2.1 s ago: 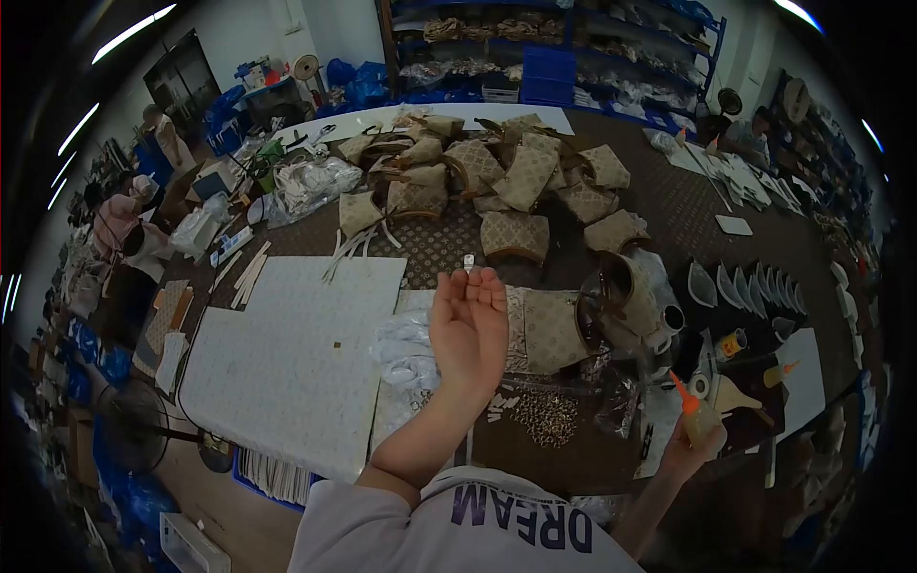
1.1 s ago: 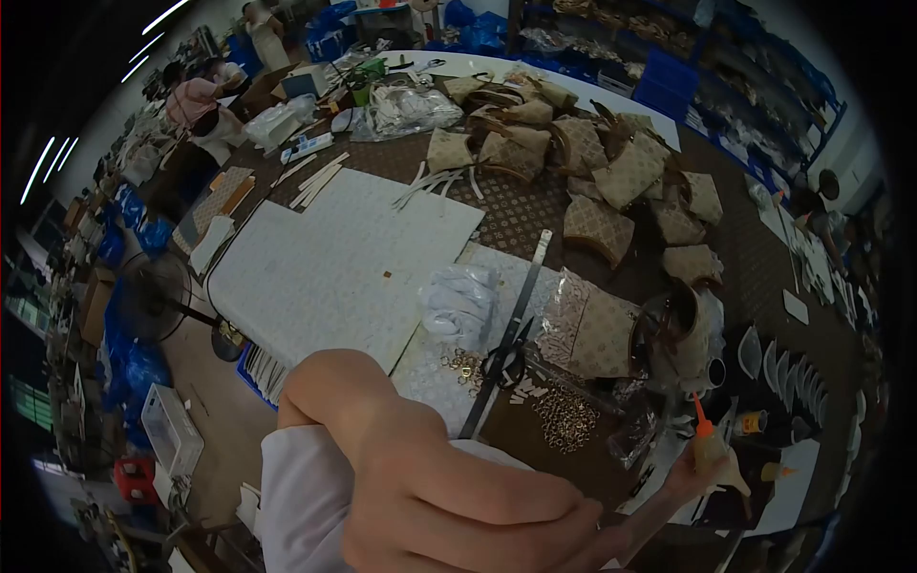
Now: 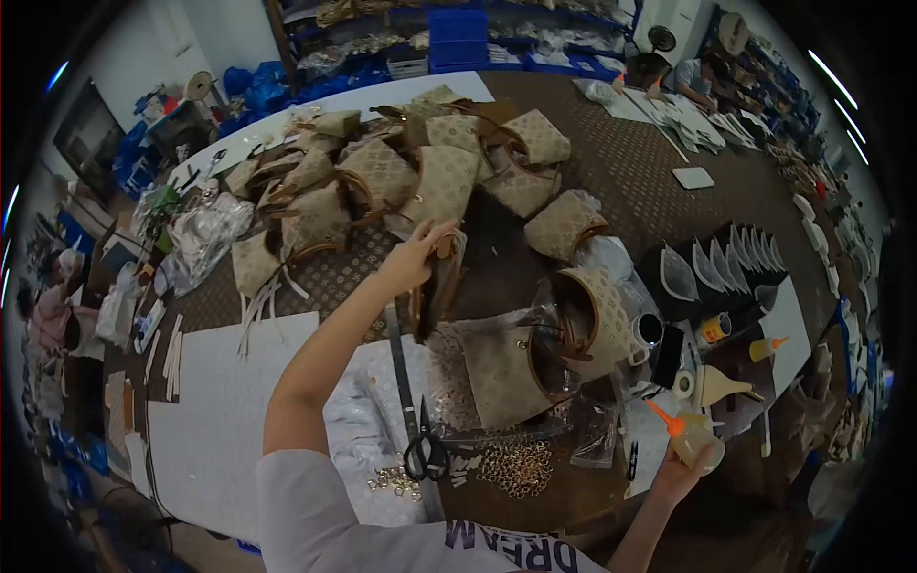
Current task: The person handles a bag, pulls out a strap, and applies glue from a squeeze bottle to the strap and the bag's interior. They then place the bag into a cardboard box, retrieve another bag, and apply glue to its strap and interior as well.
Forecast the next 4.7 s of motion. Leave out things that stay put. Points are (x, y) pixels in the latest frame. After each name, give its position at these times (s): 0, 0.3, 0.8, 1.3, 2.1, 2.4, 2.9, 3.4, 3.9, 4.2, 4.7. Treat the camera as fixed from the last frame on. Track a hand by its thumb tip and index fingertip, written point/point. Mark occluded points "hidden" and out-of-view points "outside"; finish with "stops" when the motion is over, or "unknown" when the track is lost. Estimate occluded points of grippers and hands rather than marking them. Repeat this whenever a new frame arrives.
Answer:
glue squeeze bottle with orange nozzle: (695, 441) (678, 440) (667, 524) (665, 552) (621, 568) outside (596, 565) (596, 562) (591, 563) (592, 563) (666, 492)
beige lattice-patterned bag with brown trim: (437, 282) (442, 429) (506, 563) outside outside outside outside outside outside outside outside
left hand: (418, 262)/(452, 223) (417, 395)/(418, 357) (502, 537)/(525, 519) (507, 549)/(528, 538) (501, 546)/(488, 543) (498, 536)/(489, 537) (497, 536)/(484, 538) (495, 531)/(490, 531) (496, 526)/(488, 529) (495, 523)/(490, 526) (481, 528)/(487, 520)
right hand: (713, 450)/(705, 436) (698, 452)/(693, 424) (686, 541)/(692, 496) outside/(697, 516) outside/(664, 516) outside/(656, 524) outside/(643, 515) outside/(646, 516) outside/(646, 518) outside/(645, 517) (689, 510)/(676, 463)

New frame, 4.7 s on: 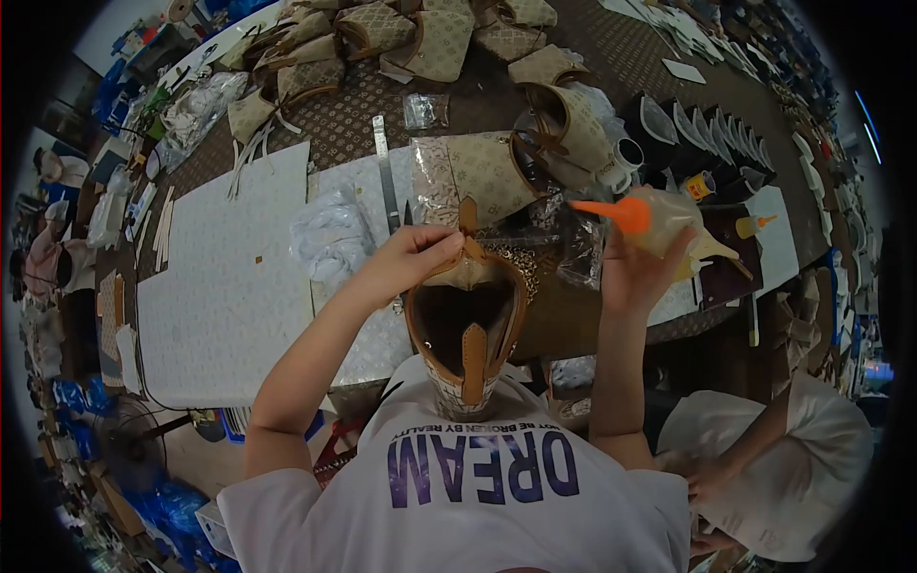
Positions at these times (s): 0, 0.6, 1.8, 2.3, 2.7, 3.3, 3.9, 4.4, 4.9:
glue squeeze bottle with orange nozzle: (659, 223) (591, 219) (638, 215) (636, 223) (621, 204) (564, 254) (544, 260) (548, 254) (555, 230)
beige lattice-patterned bag with brown trim: (466, 325) (461, 330) (287, 251) (320, 241) (391, 278) (437, 353) stops
left hand: (461, 240)/(468, 248) (452, 246)/(464, 249) (272, 285)/(267, 253) (322, 211)/(333, 189) (340, 230)/(354, 200) (390, 266)/(401, 275) (391, 263)/(402, 272) (394, 264)/(406, 270) (394, 263)/(410, 256)
right hand: (689, 234)/(663, 200) (602, 246)/(639, 176) (665, 222)/(637, 197) (658, 222)/(636, 197) (658, 220)/(642, 189) (576, 287)/(616, 192) (560, 279)/(589, 201) (557, 286)/(597, 201) (566, 269)/(623, 175)

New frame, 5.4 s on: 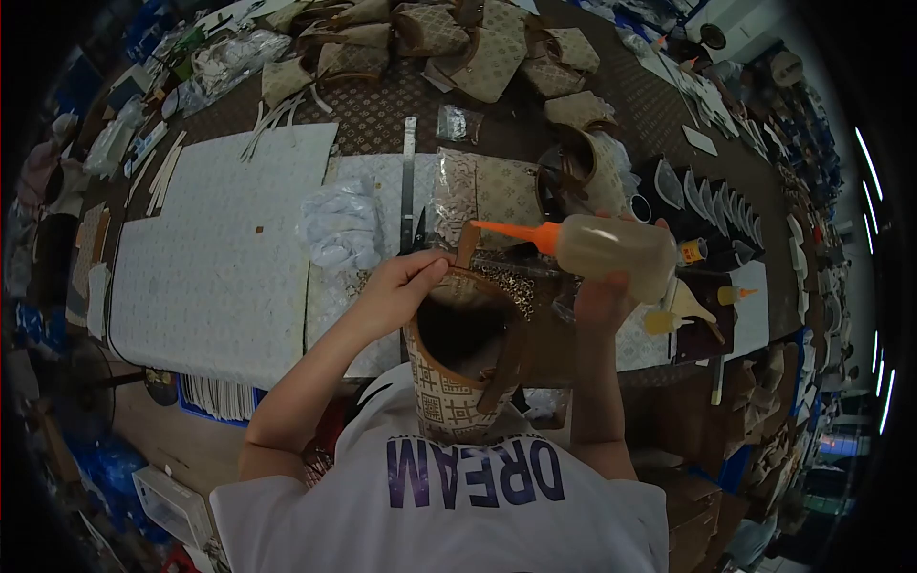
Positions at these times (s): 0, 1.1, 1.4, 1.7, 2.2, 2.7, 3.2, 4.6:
glue squeeze bottle with orange nozzle: (612, 251) (712, 371) (719, 329) (705, 310) (664, 270) (665, 264) (614, 296) (626, 281)
beige lattice-patterned bag with brown trim: (463, 354) (511, 142) stops
beige floral-patterned bag with brown trim: (489, 67) (489, 67) (495, 64) (439, 65) (332, 201) (416, 249) (463, 359) (468, 365)
left hand: (445, 267)/(455, 268) (451, 97)/(458, 88) (490, 55)/(481, 60) (418, 55)/(410, 67) (311, 182)/(294, 148) (373, 176)/(396, 166) (455, 265)/(464, 271) (454, 272)/(468, 263)
right hand: (622, 281)/(657, 219) (725, 380)/(719, 374) (737, 325)/(719, 330) (723, 310)/(710, 307) (685, 283)/(682, 264) (685, 278)/(694, 246) (630, 327)/(660, 261) (633, 311)/(680, 258)

